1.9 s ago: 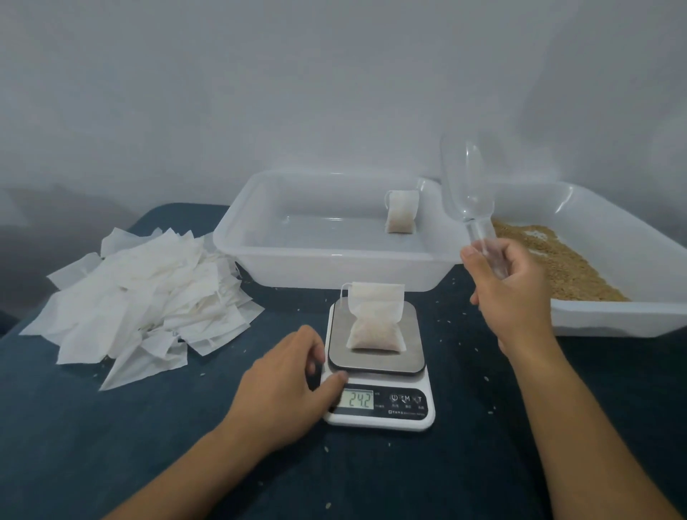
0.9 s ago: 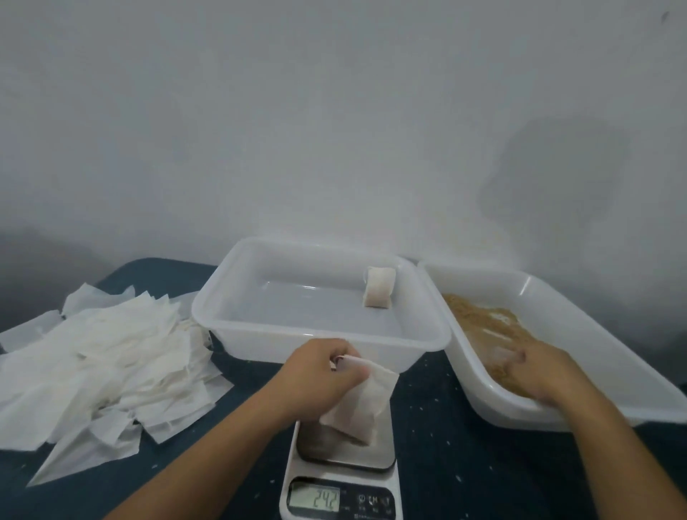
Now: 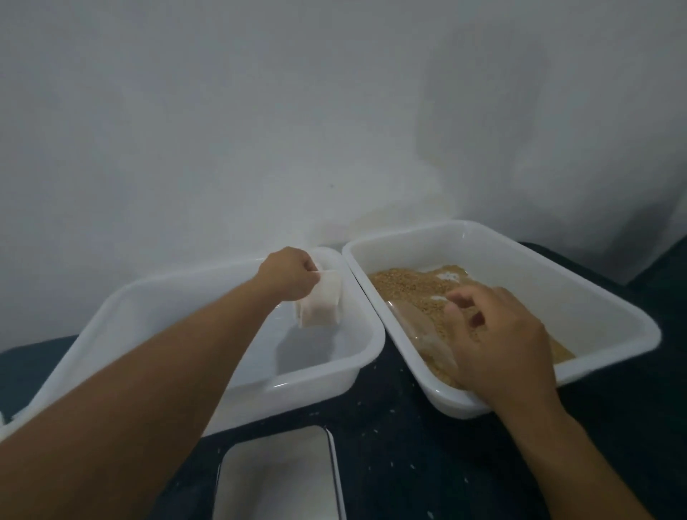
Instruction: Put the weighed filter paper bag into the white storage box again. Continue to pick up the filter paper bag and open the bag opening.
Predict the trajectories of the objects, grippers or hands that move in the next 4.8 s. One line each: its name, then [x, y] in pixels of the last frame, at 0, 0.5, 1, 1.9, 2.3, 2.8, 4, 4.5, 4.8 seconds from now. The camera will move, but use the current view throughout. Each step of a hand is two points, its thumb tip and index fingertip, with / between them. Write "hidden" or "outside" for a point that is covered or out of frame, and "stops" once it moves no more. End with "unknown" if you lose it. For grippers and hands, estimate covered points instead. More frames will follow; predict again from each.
white filter paper bag: hidden hidden hidden hidden outside [242, 505] [233, 519] outside outside
left hand: [315, 274]/[313, 280] [304, 265]/[303, 260] outside outside [116, 494]/[128, 499] [235, 514]/[246, 495] outside/[236, 449] [213, 505]/[219, 483] [225, 501]/[231, 488]
right hand: [452, 307]/[449, 301] [450, 313]/[444, 309] [398, 331]/[388, 316] [341, 380]/[338, 360] [260, 497]/[254, 443] [261, 487]/[246, 447] [271, 478]/[262, 468] [256, 500]/[247, 462] [245, 507]/[237, 466]

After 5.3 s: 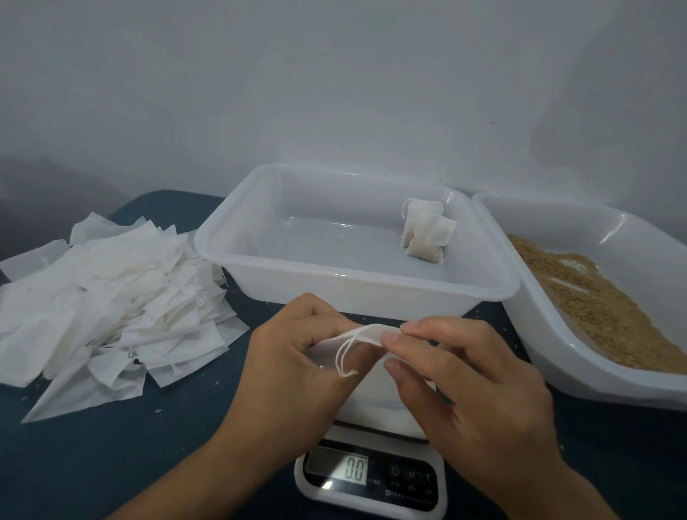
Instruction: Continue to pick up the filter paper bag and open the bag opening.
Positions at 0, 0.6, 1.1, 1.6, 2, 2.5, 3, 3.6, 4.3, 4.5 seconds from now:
white filter paper bag: [365, 359] [386, 358] [385, 354] [395, 389] [409, 369] [423, 381] [418, 378] [406, 359] [412, 366] [417, 371]
left hand: [389, 341]/[385, 351] [381, 350]/[382, 345] [402, 403]/[409, 323] [393, 419]/[426, 361] [422, 418]/[454, 386] [434, 409]/[456, 378] [432, 419]/[458, 401] [365, 378]/[429, 353] [411, 408]/[448, 352] [418, 431]/[450, 388]
right hand: [398, 352]/[395, 327] [423, 344]/[415, 337] [412, 362]/[402, 376] [416, 389]/[427, 435] [437, 391]/[432, 412] [466, 379]/[439, 407] [445, 386]/[419, 391] [455, 384]/[405, 349] [419, 409]/[394, 396] [420, 418]/[396, 381]

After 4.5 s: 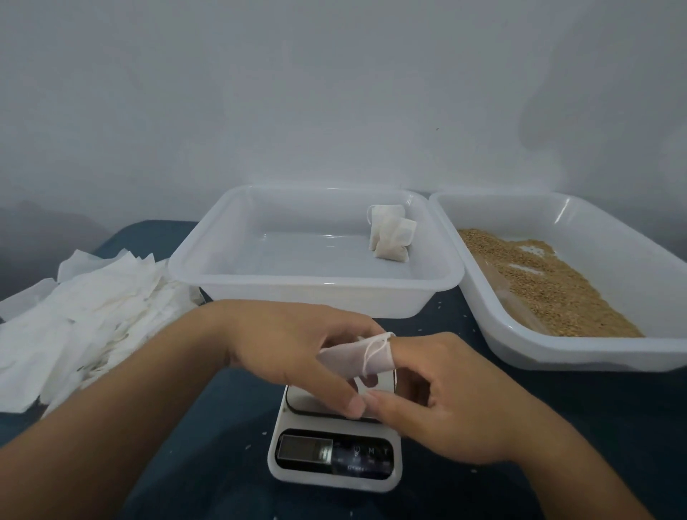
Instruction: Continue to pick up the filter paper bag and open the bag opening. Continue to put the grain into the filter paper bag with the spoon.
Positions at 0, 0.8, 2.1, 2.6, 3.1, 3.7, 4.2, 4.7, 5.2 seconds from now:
clear plastic scoop: [512, 301] [512, 301] [493, 248] [521, 214] [469, 261] [409, 309] [380, 310] [382, 286] [611, 307]
white filter paper bag: [356, 358] [380, 332] [366, 338] [359, 334] [337, 319] [341, 325] [353, 335] [345, 327] [337, 319]
left hand: [357, 408]/[390, 369] [407, 364]/[392, 339] [392, 351]/[385, 314] [385, 351]/[374, 340] [357, 329]/[343, 326] [358, 331]/[347, 323] [368, 347]/[357, 326] [359, 333]/[350, 329] [363, 327]/[361, 323]
right hand: [357, 396]/[340, 369] [529, 259]/[532, 259] [485, 246]/[517, 261] [536, 230]/[546, 261] [548, 271]/[536, 283] [492, 315]/[486, 297] [444, 304]/[454, 284] [460, 259]/[460, 235] [670, 299]/outside

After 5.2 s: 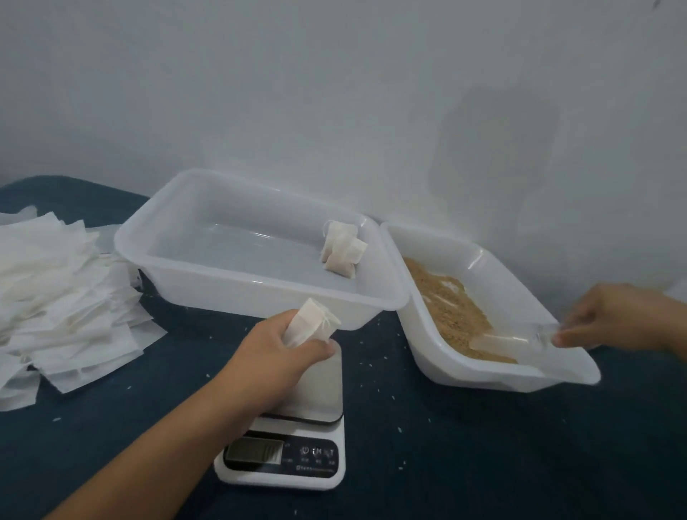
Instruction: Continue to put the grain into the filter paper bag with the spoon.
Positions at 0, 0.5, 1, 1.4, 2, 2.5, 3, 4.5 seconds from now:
clear plastic scoop: [513, 341] [446, 313] [441, 273] [471, 256] [416, 327] [397, 335] [402, 334] [390, 265]
white filter paper bag: [309, 325] [292, 339] [301, 326] [310, 325] [315, 335] [322, 347] [323, 348] [290, 332]
left hand: [333, 335]/[330, 331] [328, 317]/[330, 308] [332, 334]/[336, 325] [331, 333]/[330, 326] [333, 345]/[324, 337] [335, 361]/[330, 340] [337, 361]/[330, 341] [323, 327]/[337, 310]
right hand: [548, 340]/[561, 341] [453, 317]/[466, 328] [458, 285]/[466, 307] [503, 272]/[496, 285] [494, 333]/[473, 316] [464, 340]/[449, 317] [471, 337]/[455, 313] [441, 308]/[413, 322]

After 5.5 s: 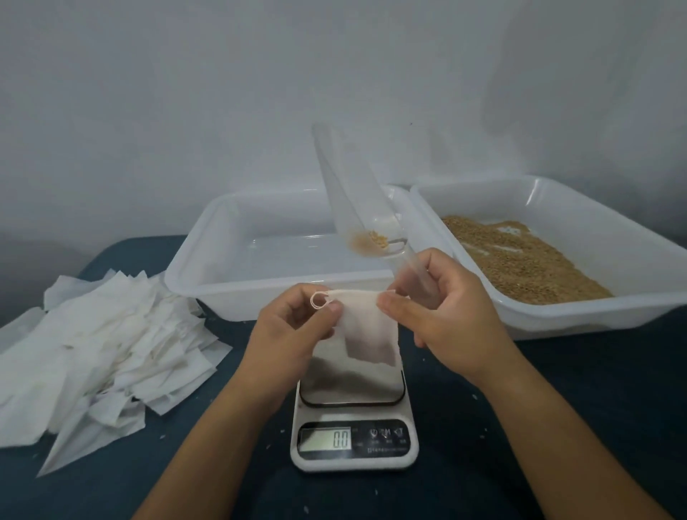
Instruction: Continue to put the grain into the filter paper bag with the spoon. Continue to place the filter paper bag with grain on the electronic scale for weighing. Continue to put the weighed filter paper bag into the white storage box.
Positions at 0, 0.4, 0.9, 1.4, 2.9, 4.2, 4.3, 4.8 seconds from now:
clear plastic scoop: [365, 214] [350, 234] [353, 244] [381, 223] [406, 222] [510, 237] [510, 237] [504, 238]
white filter paper bag: [360, 327] [346, 344] [342, 341] [343, 343] [344, 343] [392, 230] stops
left hand: [342, 305]/[338, 310] [323, 316]/[322, 313] [300, 330]/[311, 307] [304, 416]/[285, 382] [320, 312]/[319, 323] [380, 213]/[378, 225] [375, 210]/[377, 223] [377, 206]/[378, 210]
right hand: [378, 295]/[400, 291] [364, 308]/[386, 305] [369, 307]/[390, 301] [388, 286]/[404, 285] [410, 279]/[426, 281] [524, 261]/[530, 253] stops

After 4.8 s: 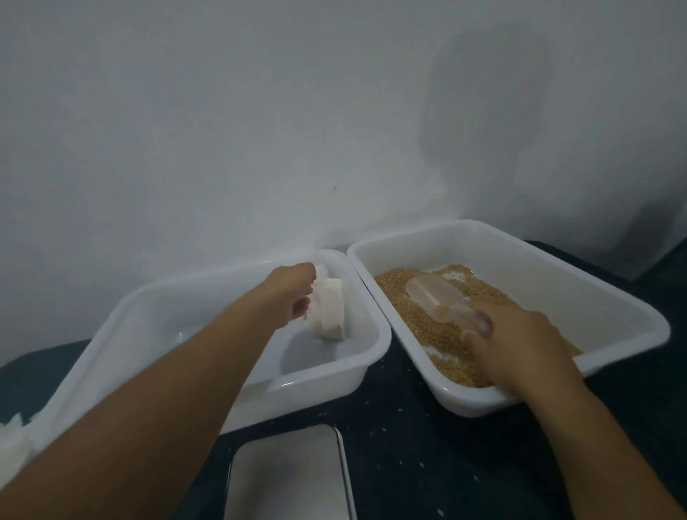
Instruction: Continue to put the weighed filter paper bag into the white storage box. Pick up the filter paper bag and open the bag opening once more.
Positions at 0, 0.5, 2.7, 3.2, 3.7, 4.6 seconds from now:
white filter paper bag: hidden hidden hidden hidden outside [225, 504]
left hand: [309, 279]/[311, 283] [324, 305]/[310, 289] unknown

